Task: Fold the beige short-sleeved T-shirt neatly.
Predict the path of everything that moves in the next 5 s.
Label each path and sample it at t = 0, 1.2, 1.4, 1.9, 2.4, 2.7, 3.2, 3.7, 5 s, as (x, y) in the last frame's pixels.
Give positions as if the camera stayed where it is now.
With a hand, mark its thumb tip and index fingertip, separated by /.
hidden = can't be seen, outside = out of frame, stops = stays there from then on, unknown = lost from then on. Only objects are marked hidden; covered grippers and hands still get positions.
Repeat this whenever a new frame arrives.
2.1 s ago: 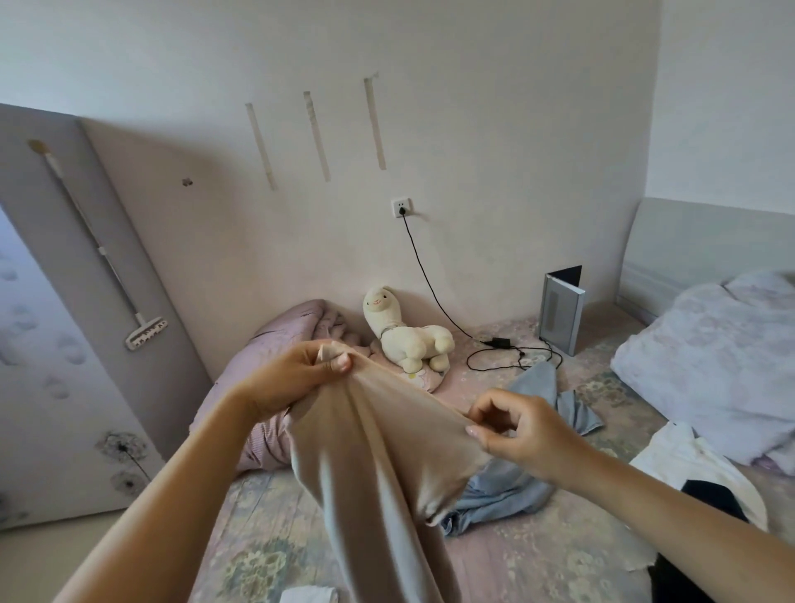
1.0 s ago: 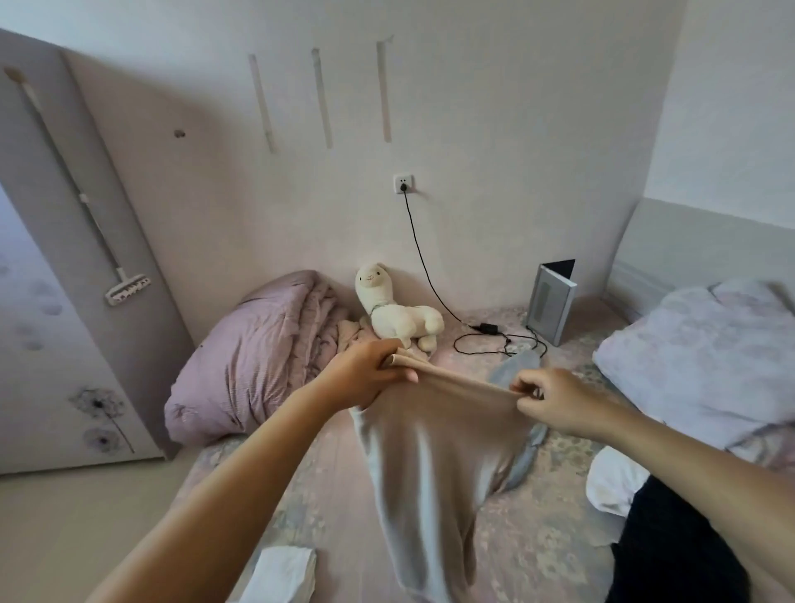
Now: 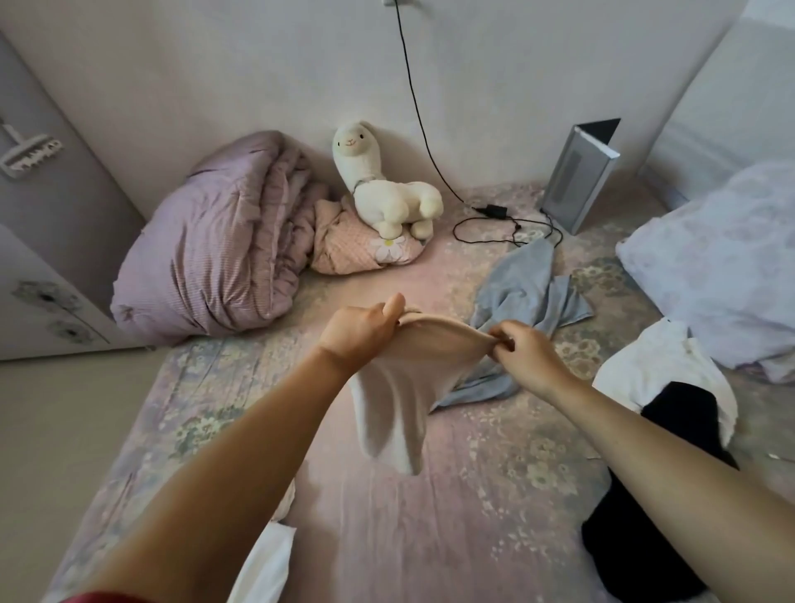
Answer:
beige short-sleeved T-shirt: (402, 375) outside outside (434, 601) (427, 574) (432, 560) (432, 573) (431, 526) (431, 530)
left hand: (400, 321)/(392, 312) outside outside outside outside outside outside (381, 509)/(386, 513) (402, 519)/(393, 532)
right hand: (495, 347)/(485, 339) outside outside outside outside outside/(473, 598) outside/(462, 601) (453, 520)/(452, 519) (432, 515)/(450, 516)

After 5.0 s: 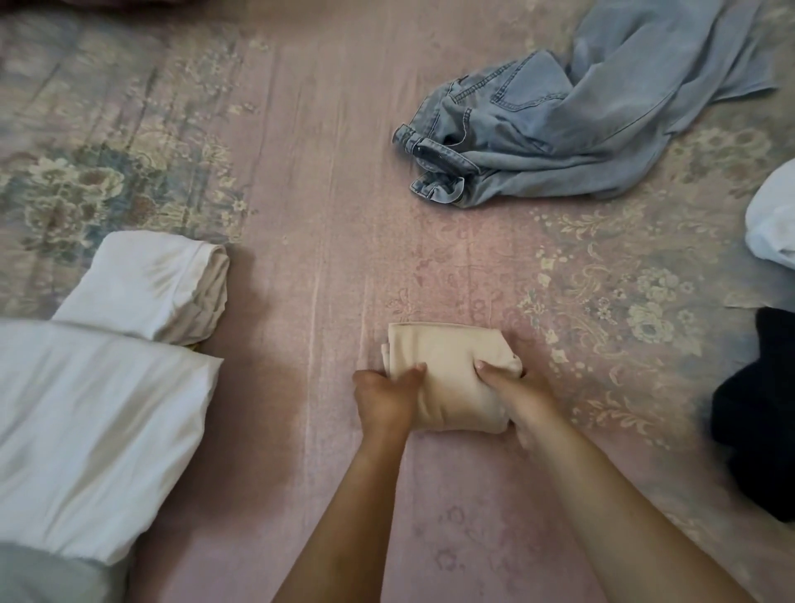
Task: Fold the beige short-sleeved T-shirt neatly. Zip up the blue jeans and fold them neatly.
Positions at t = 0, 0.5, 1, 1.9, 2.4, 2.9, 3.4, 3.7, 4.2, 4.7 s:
beige short-sleeved T-shirt: (448, 378) (409, 508) outside (164, 288) (149, 284) stops
blue jeans: (596, 114) (596, 114) (596, 114) (596, 114) (596, 114) (596, 114) (596, 114) (594, 117) (610, 112) (570, 296)
left hand: (418, 363)/(399, 380) (338, 552)/(325, 483) outside (78, 270)/(87, 256) (90, 279)/(111, 254) (327, 293)/(316, 258) (393, 285)/(379, 249) (393, 288)/(379, 253) (396, 284)/(374, 255) unknown
right hand: (470, 362)/(492, 366) (440, 515)/(421, 493) outside (183, 283)/(206, 268) (130, 319)/(171, 265) (410, 296)/(429, 254) (428, 201)/(449, 147) (484, 236)/(473, 226) (607, 198)/(596, 162) unknown

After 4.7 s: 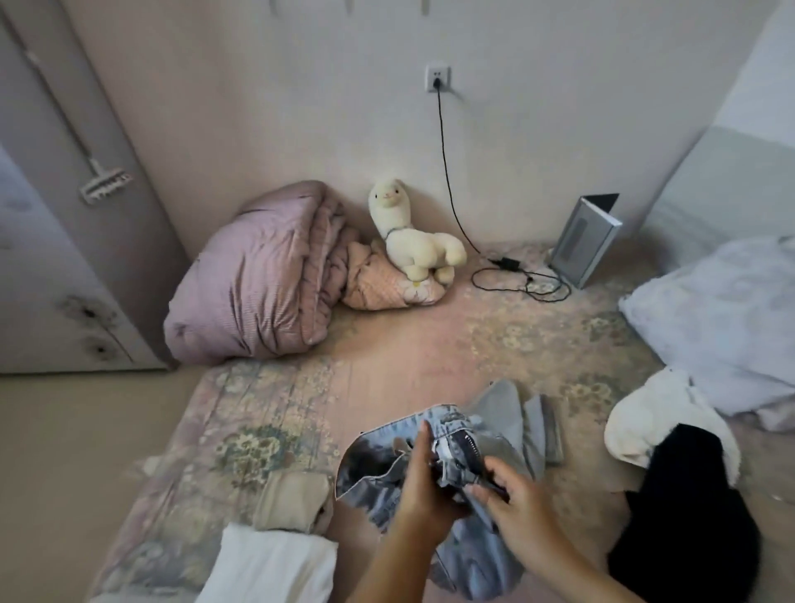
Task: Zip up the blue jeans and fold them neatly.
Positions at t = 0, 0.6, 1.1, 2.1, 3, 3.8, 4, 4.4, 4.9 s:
blue jeans: (460, 491) (488, 495) (502, 502) (514, 474) (642, 100) (771, 41) (671, 187) (543, 411) (490, 463)
left hand: (432, 432)/(487, 446) (484, 502)/(485, 479) (446, 480)/(447, 484) (371, 408)/(358, 418) outside outside outside (424, 308)/(413, 327) (408, 416)/(404, 428)
right hand: (462, 489)/(457, 463) (487, 415)/(488, 430) (535, 432)/(558, 433) (676, 383)/(694, 395) outside unknown

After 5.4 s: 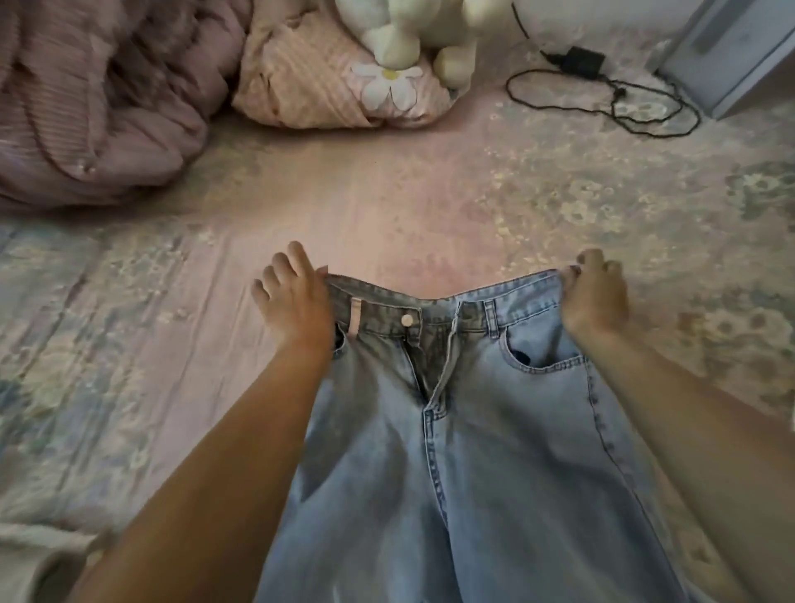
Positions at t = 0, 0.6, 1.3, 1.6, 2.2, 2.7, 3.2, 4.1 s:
blue jeans: (453, 454) (429, 426) (443, 484) (438, 477) stops
left hand: (324, 275)/(297, 260) (413, 366)/(400, 334) (425, 410)/(418, 383) (430, 449)/(429, 420) (431, 452)/(438, 421) stops
right hand: (558, 273)/(576, 262) (425, 357)/(459, 331) (500, 415)/(552, 376) (459, 426)/(441, 405) (446, 417)/(432, 415) (447, 421)/(435, 419) (444, 423)/(445, 420) (465, 425)/(454, 414)

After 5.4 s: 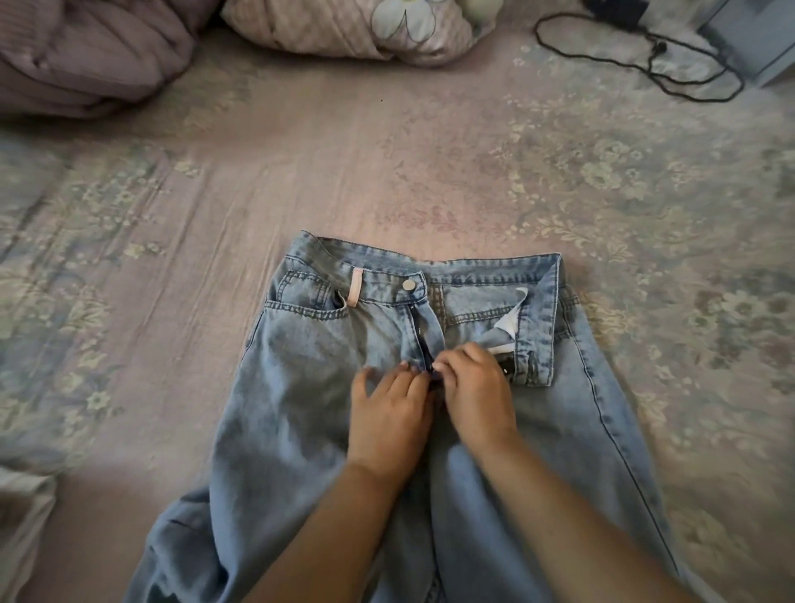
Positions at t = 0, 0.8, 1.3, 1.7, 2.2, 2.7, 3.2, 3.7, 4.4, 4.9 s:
left hand: (433, 391)/(430, 377) (419, 416)/(424, 389) (420, 382)/(436, 342) (434, 424)/(434, 386) (438, 423)/(428, 393) (437, 420)/(430, 384) (437, 422)/(430, 385) (437, 422)/(429, 386) (439, 421)/(431, 378) (437, 423)/(433, 384)
right hand: (445, 370)/(443, 373) (454, 397)/(441, 377) (452, 391)/(435, 360) (447, 381)/(448, 376) (488, 374)/(478, 350) (475, 313)/(451, 307) (472, 371)/(475, 358) (468, 370)/(464, 332) (439, 372)/(442, 364) (449, 358)/(449, 362)

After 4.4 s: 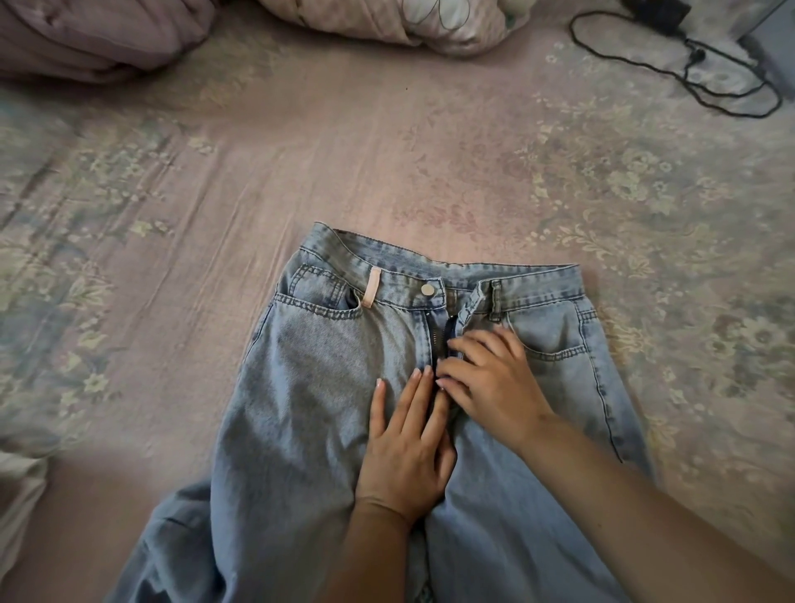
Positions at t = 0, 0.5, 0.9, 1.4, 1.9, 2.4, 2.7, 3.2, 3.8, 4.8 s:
blue jeans: (445, 441) (438, 442) (443, 431) (439, 409) (439, 408) (440, 425) (486, 511) outside outside outside
left hand: (444, 431)/(438, 386) (442, 434)/(440, 392) (440, 439)/(438, 401) (439, 434)/(439, 400) (442, 425)/(444, 406) (443, 287)/(434, 284) (498, 380)/(503, 389) outside outside outside
right hand: (447, 380)/(451, 372) (459, 367)/(458, 371) (471, 306)/(457, 285) (450, 338)/(454, 339) (465, 300)/(478, 307) (488, 324)/(485, 352) (535, 412)/(549, 452) outside outside outside

